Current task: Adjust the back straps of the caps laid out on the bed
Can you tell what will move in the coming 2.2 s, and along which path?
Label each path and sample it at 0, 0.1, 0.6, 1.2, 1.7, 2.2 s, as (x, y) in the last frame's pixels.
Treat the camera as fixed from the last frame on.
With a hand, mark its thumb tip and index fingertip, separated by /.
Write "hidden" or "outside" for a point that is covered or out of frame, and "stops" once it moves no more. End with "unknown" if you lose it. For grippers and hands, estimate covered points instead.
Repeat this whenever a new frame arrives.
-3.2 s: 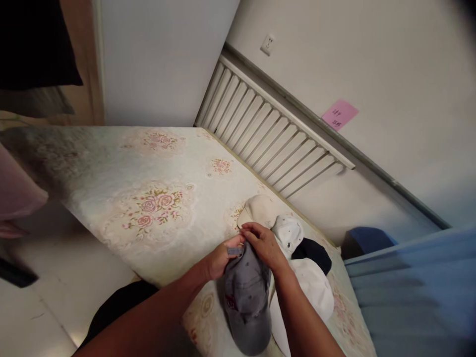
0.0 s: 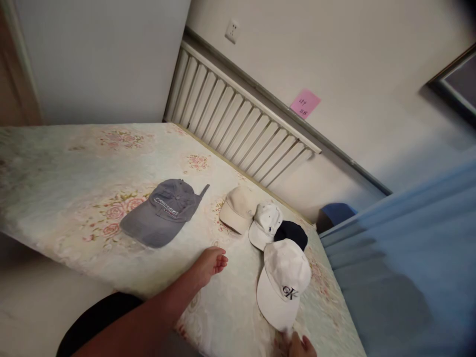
white CK logo cap: (283, 283) (281, 280) (277, 275) (252, 288) (253, 290) (249, 291)
left hand: (224, 251)/(224, 253) (226, 253)/(225, 255) (233, 257)/(231, 260) (234, 249)/(241, 247) (240, 264)/(248, 253) (228, 251)/(238, 244)

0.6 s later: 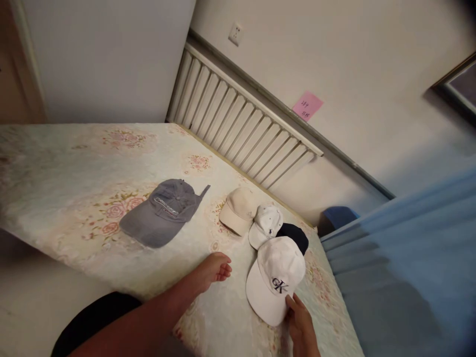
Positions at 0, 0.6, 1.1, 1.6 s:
white CK logo cap: (276, 279) (250, 291) (251, 293) (247, 294)
left hand: (232, 260)/(229, 262) (233, 251)/(240, 250) (238, 266)/(247, 256) (226, 253)/(237, 246)
right hand: (286, 295)/(288, 290) (273, 302)/(268, 285) (259, 233)/(252, 233) (236, 243)/(238, 251)

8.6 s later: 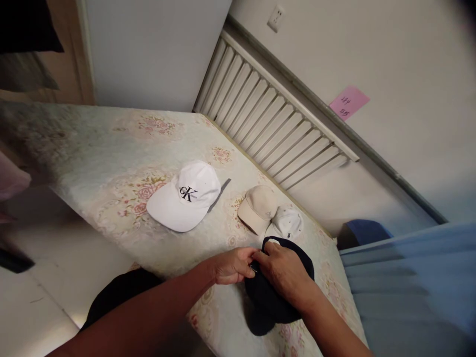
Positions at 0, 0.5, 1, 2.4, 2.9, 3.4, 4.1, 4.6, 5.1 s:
navy baseball cap: (274, 288) (267, 288) (260, 289) (251, 275) (236, 164) (194, 191) stops
white polo logo cap: (287, 222) (287, 222) (287, 222) (287, 222) (287, 222) (287, 222) (294, 240) (270, 283) (270, 283)
left hand: (255, 279)/(265, 259) (258, 259)/(260, 257) (260, 254)/(258, 258) (237, 231)/(242, 235) (234, 237)/(236, 241) unknown
right hand: (263, 260)/(258, 260) (266, 249)/(257, 252) (267, 249)/(263, 258) (276, 302)/(267, 289) (249, 189)/(252, 184) (238, 224)/(240, 222) (287, 270)/(296, 256) unknown

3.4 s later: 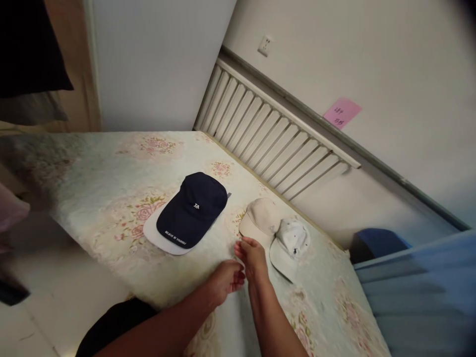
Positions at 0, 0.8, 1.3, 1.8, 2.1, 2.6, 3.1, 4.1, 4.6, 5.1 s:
white polo logo cap: (290, 247) (301, 257) (275, 315) (271, 318) (272, 321) (260, 329) (259, 334) stops
right hand: (240, 242)/(242, 239) (297, 292)/(306, 275) unknown

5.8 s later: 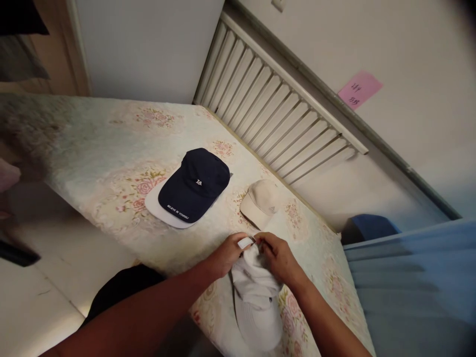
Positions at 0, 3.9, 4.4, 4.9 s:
white polo logo cap: (257, 293) (199, 179) stops
beige baseball cap: (259, 202) (272, 269) (274, 273) (269, 279)
left hand: (257, 248)/(256, 246) (246, 230)/(250, 232) (260, 247)/(264, 247) (258, 254)/(265, 245)

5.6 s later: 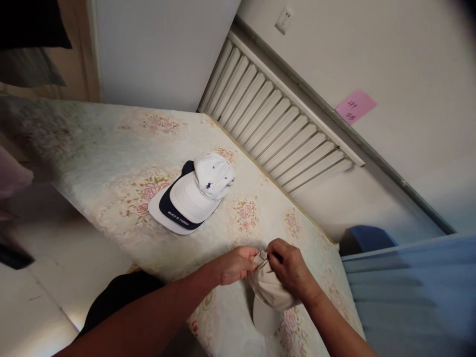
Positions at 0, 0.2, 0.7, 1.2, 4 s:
beige baseball cap: (271, 291) (271, 288) (267, 289) (269, 284) (207, 177)
left hand: (261, 270)/(268, 262) (263, 273)/(272, 263) (265, 258)/(269, 262) (256, 249)/(257, 248) (225, 294)/(225, 297)
right hand: (272, 254)/(268, 258) (274, 248)/(276, 253) (269, 254)/(256, 243) (297, 236)/(296, 237) outside

